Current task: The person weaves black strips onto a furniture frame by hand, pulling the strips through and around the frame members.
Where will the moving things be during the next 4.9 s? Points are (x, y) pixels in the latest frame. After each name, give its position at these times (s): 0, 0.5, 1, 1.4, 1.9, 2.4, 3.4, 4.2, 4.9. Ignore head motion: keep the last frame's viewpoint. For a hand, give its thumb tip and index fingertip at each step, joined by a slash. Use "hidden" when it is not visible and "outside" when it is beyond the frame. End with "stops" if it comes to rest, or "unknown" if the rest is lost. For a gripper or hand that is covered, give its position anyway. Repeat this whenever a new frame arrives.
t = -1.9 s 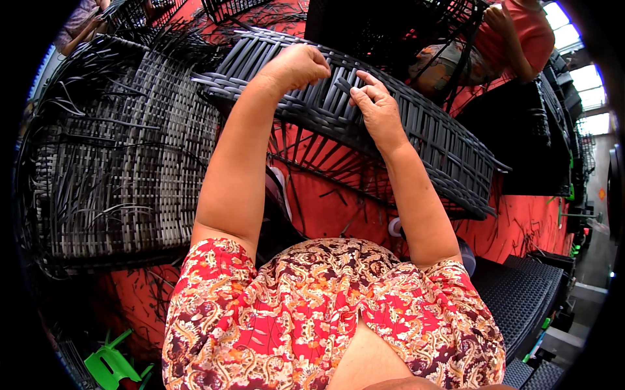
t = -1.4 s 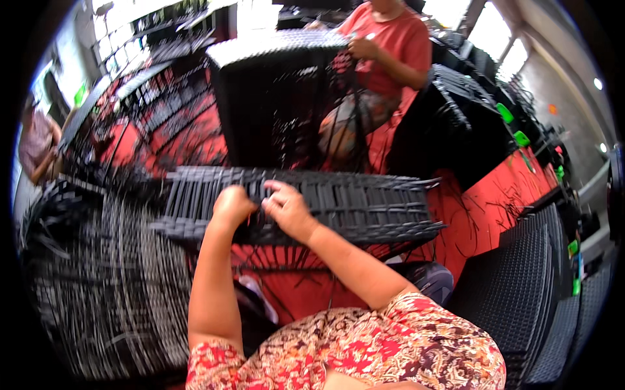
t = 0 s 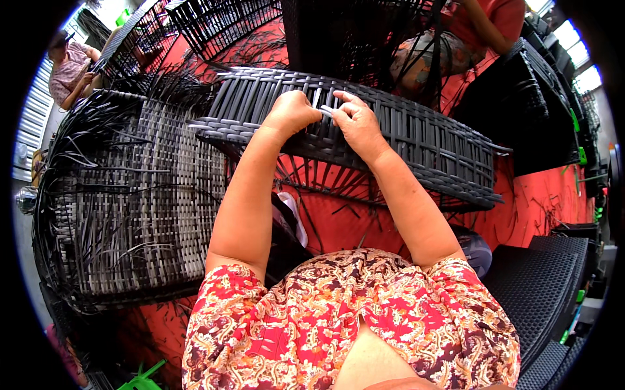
pair of black plastic weaving strips: (327, 111) (325, 111) (319, 116) (319, 116) (322, 110) (293, 105) (301, 101) stops
left hand: (315, 117)/(307, 119) (318, 113)/(317, 110) (316, 116)/(315, 117) (308, 120)/(314, 119) (297, 114)/(304, 118) (281, 105)/(287, 101) (287, 109)/(283, 110) (287, 108)/(287, 109) (290, 105)/(287, 97)
right hand: (334, 113)/(336, 119) (333, 109)/(335, 120) (323, 117)/(326, 117) (324, 119)/(329, 121) (328, 114)/(330, 109) (300, 105)/(302, 108) (312, 101)/(316, 111) stops

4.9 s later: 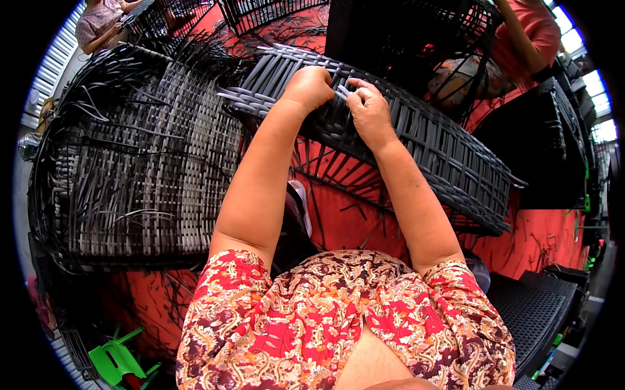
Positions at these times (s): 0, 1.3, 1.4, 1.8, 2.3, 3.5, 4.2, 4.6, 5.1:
pair of black plastic weaving strips: (341, 93) (320, 93) (312, 89) (306, 83) (318, 85) (311, 87) stops
left hand: (327, 95)/(325, 87) (306, 88)/(309, 90) (299, 85)/(304, 87) (286, 84)/(289, 81) (301, 94)/(296, 93) (302, 85)/(308, 82) (304, 85)/(306, 82) (306, 84)/(307, 84) (305, 85)/(306, 88)
right hand: (350, 95)/(352, 105) (334, 96)/(335, 88) (322, 91)/(324, 84) (325, 80)/(322, 91) (329, 78)/(324, 90) (323, 89)/(321, 95) (314, 89)/(317, 91) stops

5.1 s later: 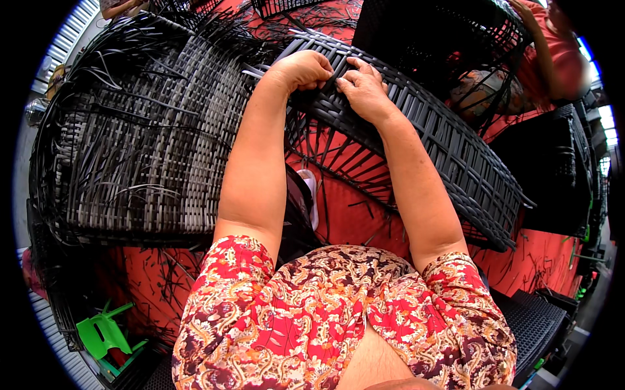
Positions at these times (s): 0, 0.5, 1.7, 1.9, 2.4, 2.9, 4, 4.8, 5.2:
pair of black plastic weaving strips: (334, 79) (334, 83) (318, 65) (319, 66) (321, 65) (314, 72) (294, 62) stops
left hand: (332, 74)/(332, 78) (325, 72)/(328, 78) (306, 68)/(303, 65) (309, 69)/(306, 66) (313, 65)/(309, 69) (312, 68)/(317, 64) (286, 60)/(289, 58) (287, 71)/(277, 67) (280, 70)/(275, 67)
right hand: (337, 83)/(340, 82) (340, 84)/(345, 84) (327, 66)/(332, 77) (328, 66)/(331, 77) (331, 68)/(333, 79) (318, 75)/(322, 75) (294, 66)/(297, 60) (301, 60)/(300, 66) (302, 61)/(302, 70)

